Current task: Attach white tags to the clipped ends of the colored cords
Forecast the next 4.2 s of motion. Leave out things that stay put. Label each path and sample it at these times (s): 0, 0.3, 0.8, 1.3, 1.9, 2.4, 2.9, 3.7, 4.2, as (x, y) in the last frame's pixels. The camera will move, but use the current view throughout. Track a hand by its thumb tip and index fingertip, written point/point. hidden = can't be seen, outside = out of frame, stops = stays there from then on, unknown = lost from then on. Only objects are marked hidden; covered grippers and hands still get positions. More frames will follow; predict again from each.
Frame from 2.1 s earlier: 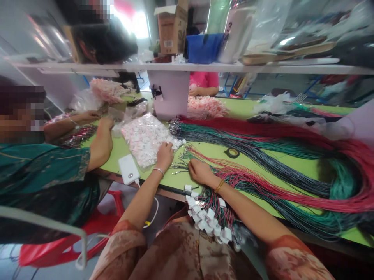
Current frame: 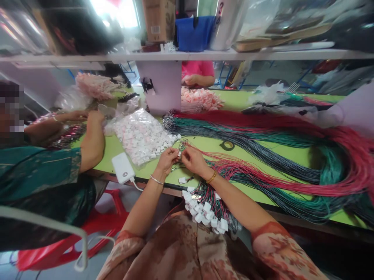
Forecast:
right hand: (183, 156)/(184, 158) (184, 158)/(184, 160) (199, 147)/(198, 149) (195, 145)/(195, 146) (186, 146)/(186, 148) (191, 155)/(194, 157) (194, 152)/(194, 154) (190, 148)/(191, 149) (188, 150)/(191, 154)

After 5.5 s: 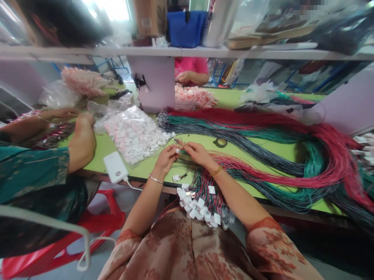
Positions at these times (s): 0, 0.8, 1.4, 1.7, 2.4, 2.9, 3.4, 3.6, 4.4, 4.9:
left hand: (178, 149)/(177, 148) (181, 151)/(181, 149) (181, 150)/(180, 149) (202, 183)/(205, 183) (153, 151)/(155, 150) (156, 152)/(159, 149) (173, 148)/(173, 148) (174, 148)/(173, 148) (176, 149)/(175, 149) (173, 149)/(172, 149)
right hand: (185, 147)/(186, 152) (182, 154)/(184, 160) (183, 151)/(185, 159) (180, 162)/(181, 163) (176, 153)/(178, 153) (177, 151)/(178, 152) (178, 153)/(181, 156) (180, 153)/(182, 155) (178, 153)/(180, 156) (185, 153)/(185, 153)

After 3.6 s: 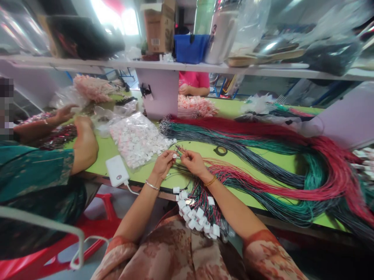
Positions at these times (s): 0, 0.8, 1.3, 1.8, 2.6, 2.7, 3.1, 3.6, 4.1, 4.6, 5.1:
right hand: (182, 159)/(183, 161) (179, 159)/(180, 163) (186, 159)/(186, 160) (190, 155)/(189, 156) (179, 154)/(180, 155) (181, 159)/(182, 160) (182, 157)/(184, 160) unknown

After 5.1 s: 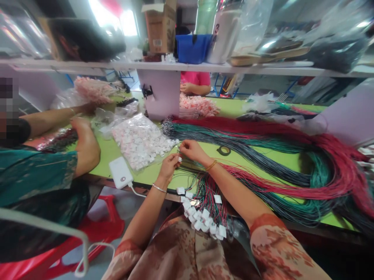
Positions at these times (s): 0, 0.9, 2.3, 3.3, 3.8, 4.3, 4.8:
small white tag: (179, 159) (181, 159) (175, 163) (182, 167) (186, 169) (182, 166) (183, 167)
left hand: (180, 156)/(180, 156) (182, 156)/(182, 157) (184, 159)/(185, 161) (192, 167)/(191, 169) (192, 166)/(189, 169) (188, 163)/(190, 167) (193, 166)/(191, 171)
right hand: (182, 149)/(182, 152) (184, 160)/(187, 163) (188, 168)/(192, 172) (185, 159)/(187, 160) (194, 151)/(200, 150) (197, 161)/(199, 161) (192, 169)/(193, 172)

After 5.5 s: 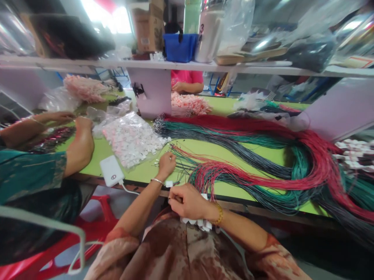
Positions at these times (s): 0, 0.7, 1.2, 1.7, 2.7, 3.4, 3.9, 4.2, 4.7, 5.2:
small white tag: hidden hidden hidden (153, 151) (170, 150) (171, 153) (165, 157) (166, 157) (168, 153) (169, 154)
left hand: (175, 158)/(176, 162) (204, 192)/(198, 191) (163, 155)/(164, 157) (153, 152)/(157, 150) (169, 149)/(168, 148) (172, 153)/(171, 152) (165, 155)/(165, 155) (166, 155)/(167, 156) (169, 152)/(169, 151) (169, 152)/(169, 151)
right hand: (176, 189)/(178, 194) (198, 148)/(198, 147) (177, 163)/(177, 164) (175, 159)/(173, 160) (175, 154)/(176, 155) (173, 155)/(175, 158) (176, 155)/(177, 158) (176, 158)/(176, 159) (172, 149)/(172, 151) (175, 156)/(177, 158)

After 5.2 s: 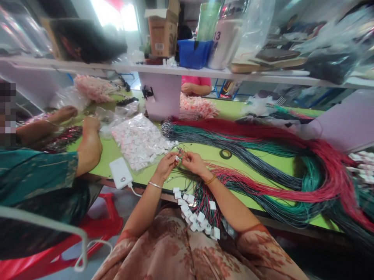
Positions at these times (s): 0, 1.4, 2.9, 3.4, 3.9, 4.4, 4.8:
left hand: (177, 157)/(177, 155) (182, 158)/(181, 157) (186, 157)/(183, 158) (191, 164)/(190, 163) (187, 165)/(191, 164) (166, 151)/(169, 147) (173, 147)/(171, 147)
right hand: (183, 161)/(184, 162) (190, 148)/(189, 149) (185, 159)/(189, 164) (189, 155)/(190, 161) (184, 170)/(184, 170) (186, 167)/(185, 168) (181, 156)/(182, 157)

